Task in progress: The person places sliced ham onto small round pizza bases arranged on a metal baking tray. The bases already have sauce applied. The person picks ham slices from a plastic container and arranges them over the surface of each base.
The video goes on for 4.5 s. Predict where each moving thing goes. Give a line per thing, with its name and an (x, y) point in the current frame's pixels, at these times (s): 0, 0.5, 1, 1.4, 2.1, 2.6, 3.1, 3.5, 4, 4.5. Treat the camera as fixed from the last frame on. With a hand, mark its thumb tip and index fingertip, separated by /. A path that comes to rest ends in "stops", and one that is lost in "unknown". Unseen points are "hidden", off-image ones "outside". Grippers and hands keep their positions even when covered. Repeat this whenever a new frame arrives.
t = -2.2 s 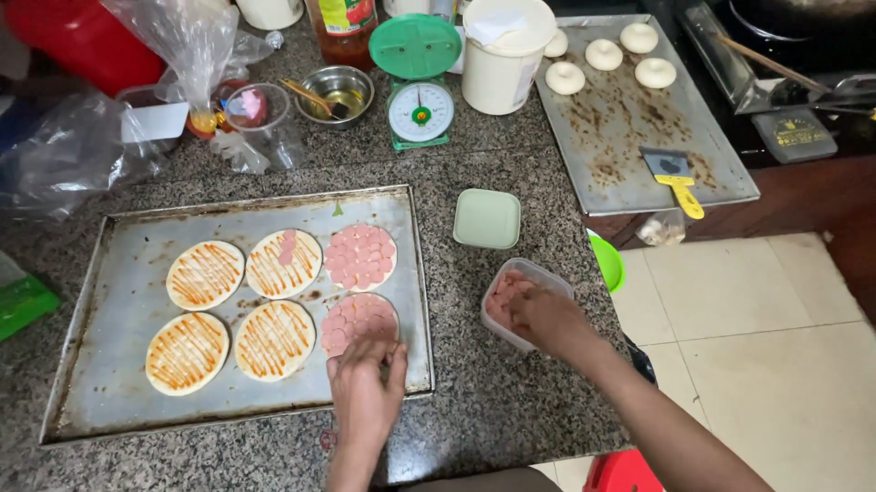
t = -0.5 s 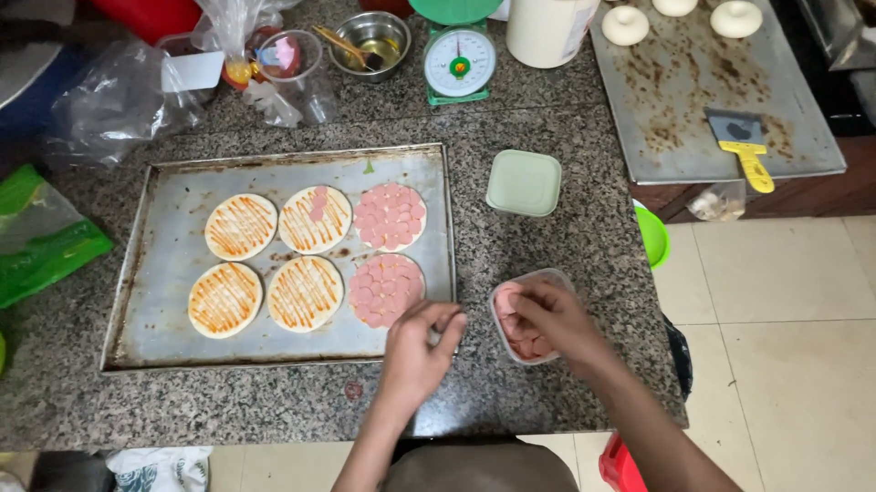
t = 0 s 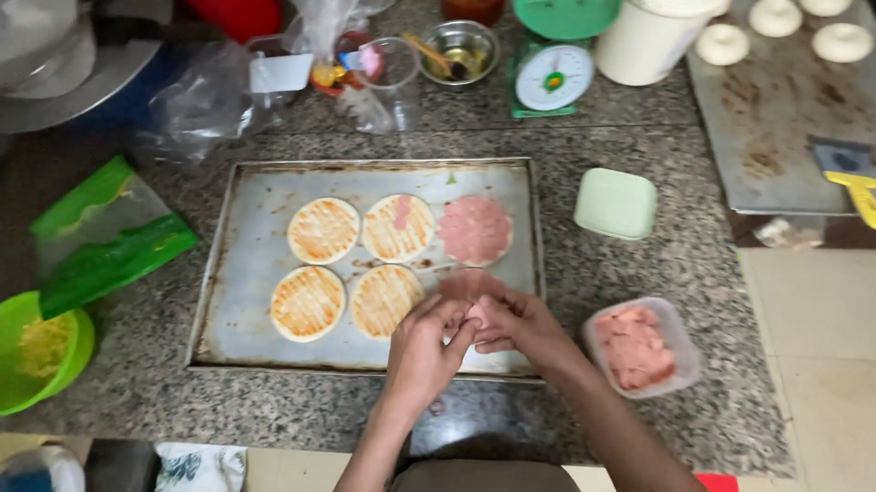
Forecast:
handful of ham slices: (478, 313) (396, 283) (432, 252) (431, 254) (418, 257) (432, 253) (428, 255) (416, 248) stops
round ham slice: hidden hidden hidden hidden hidden (371, 243) (393, 250) hidden hidden hidden
left hand: (477, 327)/(469, 314) (381, 281)/(381, 278) (384, 235)/(386, 237) (394, 240)/(389, 244) (408, 245)/(409, 241) (377, 242)/(373, 248) (394, 253)/(386, 258) (397, 240)/(393, 240) (399, 242)/(398, 239) (387, 231)/(385, 238)
right hand: (476, 300)/(474, 308) (405, 270)/(399, 283) (433, 248)/(429, 253) (431, 251)/(427, 257) (419, 249)/(414, 252) (431, 247)/(428, 250) (428, 252)/(427, 258) (415, 242)/(415, 246) stops

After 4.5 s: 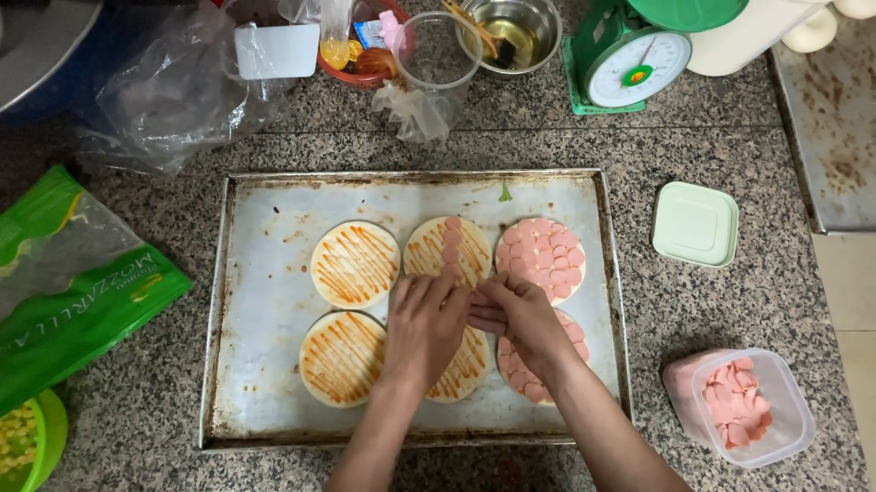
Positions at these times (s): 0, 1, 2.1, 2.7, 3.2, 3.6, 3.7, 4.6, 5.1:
handful of ham slices: (480, 297) (481, 265) (483, 270) (478, 264) (473, 256) (470, 260) (472, 262) (475, 266) hidden
left hand: (465, 291)/(464, 300) (417, 235)/(415, 237) (435, 232)/(426, 236) (462, 245)/(455, 248) (461, 263)/(455, 260) (451, 267)/(448, 260) (446, 262)/(443, 259) (423, 237)/(411, 243) (410, 287)/(447, 256)
right hand: (479, 284)/(480, 294) (499, 247)/(481, 266) (487, 261)/(483, 267) (482, 258)/(481, 261) (490, 255)/(483, 253) (487, 256)/(482, 257) (484, 255)/(478, 257) (480, 263)/(473, 263) (472, 254)/(440, 271)

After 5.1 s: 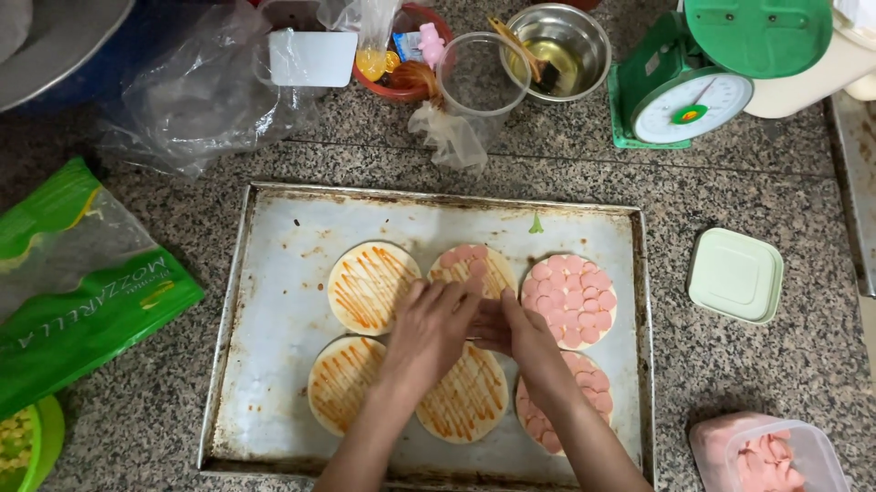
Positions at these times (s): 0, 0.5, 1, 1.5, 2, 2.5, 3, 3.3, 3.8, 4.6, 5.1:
handful of ham slices: hidden hidden hidden hidden hidden hidden hidden hidden hidden (737, 475) (575, 450)
left hand: (434, 318)/(475, 289) (432, 272)/(438, 281) (446, 260)/(425, 272) (423, 294)/(413, 303) (577, 411)/(564, 422) outside/(682, 483) outside outside outside outside (572, 475)/(564, 435)
right hand: (504, 292)/(466, 305) (498, 296)/(468, 302) (494, 302)/(469, 305) (534, 314)/(507, 313) (854, 452)/(836, 443) (731, 474)/(724, 436) (724, 463)/(735, 484) (742, 475)/(744, 482) (717, 457)/(709, 442) (757, 460)/(735, 450) (578, 423)/(550, 398)

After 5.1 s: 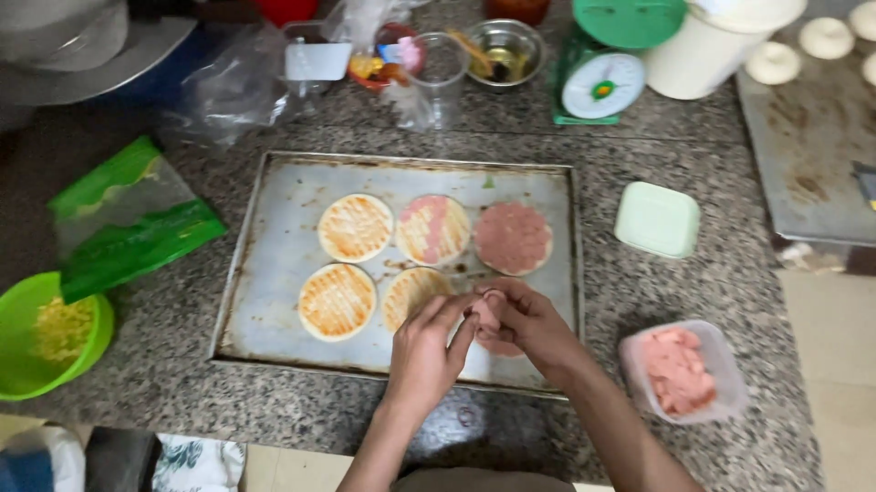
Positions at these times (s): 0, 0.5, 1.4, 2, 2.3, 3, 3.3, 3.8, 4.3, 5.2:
handful of ham slices: (486, 313) (424, 286) (422, 268) (435, 254) (436, 255) (440, 261) (437, 259) (433, 252) (430, 263) (447, 272)
left hand: (475, 317)/(474, 295) (406, 268)/(412, 266) (395, 240)/(397, 242) (403, 227)/(394, 235) (401, 228)/(392, 235) (394, 235)/(399, 229) (392, 241)/(399, 229) (399, 232)/(407, 220) (415, 258)/(420, 254) (408, 250)/(408, 251)
right hand: (491, 296)/(476, 287) (429, 265)/(419, 272) (411, 249)/(412, 257) (431, 240)/(427, 241) (434, 240)/(428, 241) (441, 245)/(433, 246) (438, 244)/(430, 245) (437, 247)/(429, 238) (431, 241)/(424, 252) (442, 253)/(439, 253)

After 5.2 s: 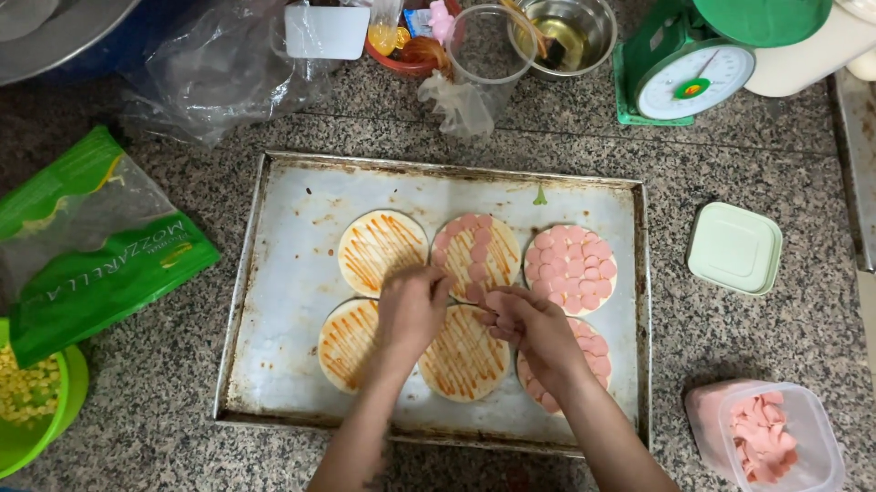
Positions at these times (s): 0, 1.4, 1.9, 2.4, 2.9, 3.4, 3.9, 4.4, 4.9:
handful of ham slices: (502, 318) (504, 329) (509, 326) (503, 325) (491, 314) (510, 293) (512, 296) (515, 295) (494, 291)
left hand: (452, 285)/(450, 285) (427, 283)/(426, 288) (460, 286)/(450, 293) (501, 321)/(501, 300) (488, 293)/(484, 285) (469, 243)/(466, 243) (466, 239)/(457, 242) (517, 322)/(516, 297) (489, 290)/(487, 281)
right hand: (499, 296)/(490, 290) (504, 303)/(496, 298) (509, 301)/(501, 299) (509, 292)/(496, 294) (493, 300)/(487, 297) (523, 278)/(510, 274) (524, 279)/(511, 278) (531, 278)/(518, 267) (505, 285)/(493, 282)

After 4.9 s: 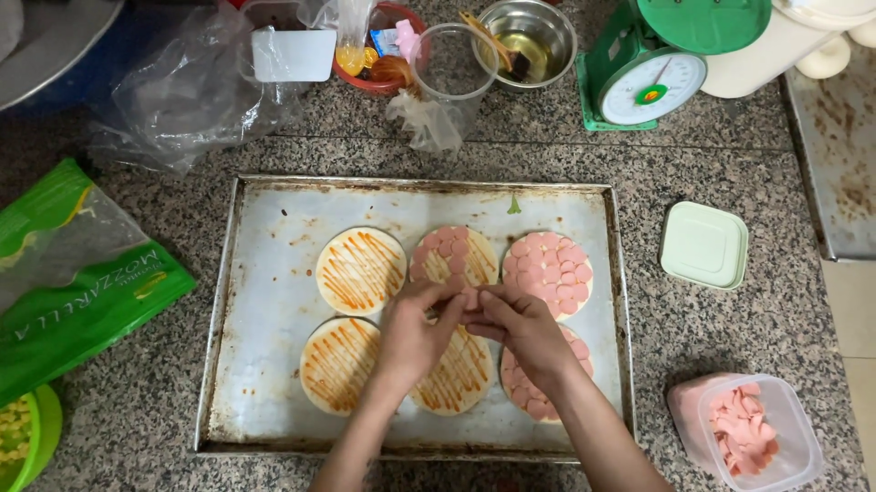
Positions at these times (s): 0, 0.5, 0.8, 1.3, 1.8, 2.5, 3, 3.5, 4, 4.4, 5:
handful of ham slices: (471, 302) (474, 310) (485, 307) (468, 315) (488, 304) (476, 300) (469, 316) (477, 308) (472, 307) (464, 304) (483, 287)
left hand: (465, 302)/(463, 293) (461, 308)/(463, 309) (469, 303)/(466, 305) (460, 319)/(457, 313) (445, 270)/(442, 272) (450, 269)/(444, 272) (425, 294)/(425, 292) (437, 286)/(430, 288) (435, 281)/(426, 284) (466, 300)/(461, 294) (432, 256)/(426, 259)
right hand: (481, 296)/(470, 293) (481, 296)/(468, 301) (493, 283)/(482, 291) (484, 293)/(476, 302) (486, 298)/(486, 299) (492, 296)/(479, 290) (482, 307)/(469, 297) (486, 309)/(477, 293) (476, 303)/(471, 298) (472, 304)/(464, 291) (485, 294)/(475, 286)

